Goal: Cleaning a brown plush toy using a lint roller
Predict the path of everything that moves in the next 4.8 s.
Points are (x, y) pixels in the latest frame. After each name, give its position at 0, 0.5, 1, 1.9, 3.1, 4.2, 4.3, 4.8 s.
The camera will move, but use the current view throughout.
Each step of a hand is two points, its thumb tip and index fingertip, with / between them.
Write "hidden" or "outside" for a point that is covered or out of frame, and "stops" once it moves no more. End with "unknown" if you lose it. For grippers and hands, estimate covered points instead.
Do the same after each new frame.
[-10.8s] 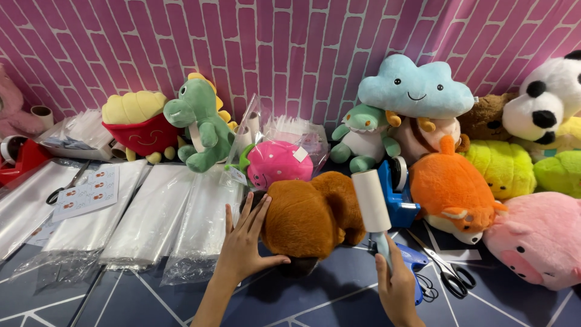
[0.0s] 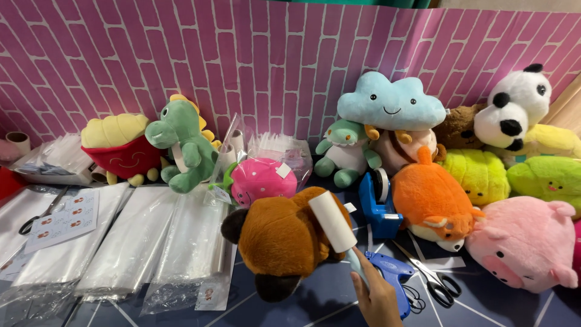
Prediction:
lint roller with light blue handle: (339, 233) (335, 237) (338, 236) (352, 224) (328, 235) (355, 224) (349, 225) (348, 225)

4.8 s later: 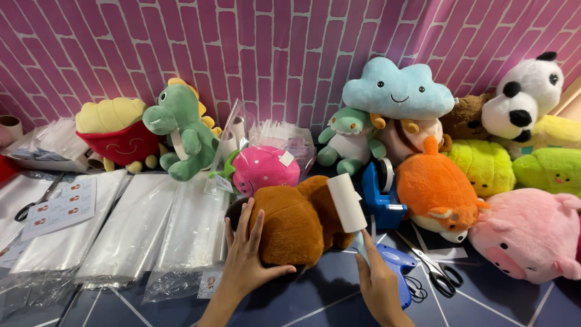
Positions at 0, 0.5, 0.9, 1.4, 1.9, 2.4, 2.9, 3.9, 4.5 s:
left hand: (296, 270)/(261, 211) (296, 271)/(261, 211) (296, 271)/(262, 211) (245, 231)/(231, 197) (239, 221)/(234, 206) (235, 218)/(229, 202) (272, 255)/(244, 201) stops

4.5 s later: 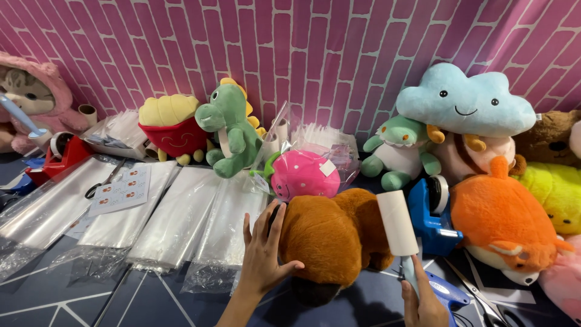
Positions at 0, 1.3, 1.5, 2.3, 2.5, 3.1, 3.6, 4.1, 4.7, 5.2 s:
lint roller with light blue handle: (400, 237) (385, 244) (404, 236) (384, 244) (403, 237) (398, 237) (398, 237) (389, 240) (379, 244) (377, 236)
left hand: (306, 266)/(283, 207) (311, 280)/(289, 209) (312, 280)/(290, 209) (314, 284)/(294, 209) stops
right hand: (405, 285)/(410, 258) (398, 287)/(404, 258) (406, 282)/(414, 254) (398, 285)/(404, 255) (406, 281)/(415, 253) (402, 283)/(407, 255) (403, 283)/(410, 254) (395, 286)/(401, 257) (395, 289)/(398, 260) (392, 283)/(396, 253)

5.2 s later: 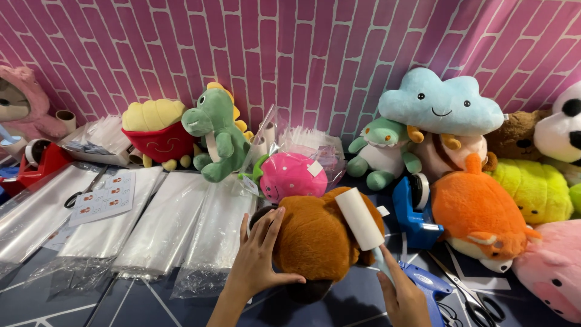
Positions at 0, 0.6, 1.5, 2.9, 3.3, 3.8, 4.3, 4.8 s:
lint roller with light blue handle: (365, 232) (363, 230) (375, 223) (368, 238) (365, 239) (378, 227) (380, 228) (376, 234)
right hand: (380, 276)/(383, 247) (386, 274)/(386, 244) (393, 270)/(394, 239) (391, 281)/(391, 251) (386, 283)/(386, 252) (392, 276)/(395, 244) (393, 273)/(395, 243) (389, 279)/(392, 249)

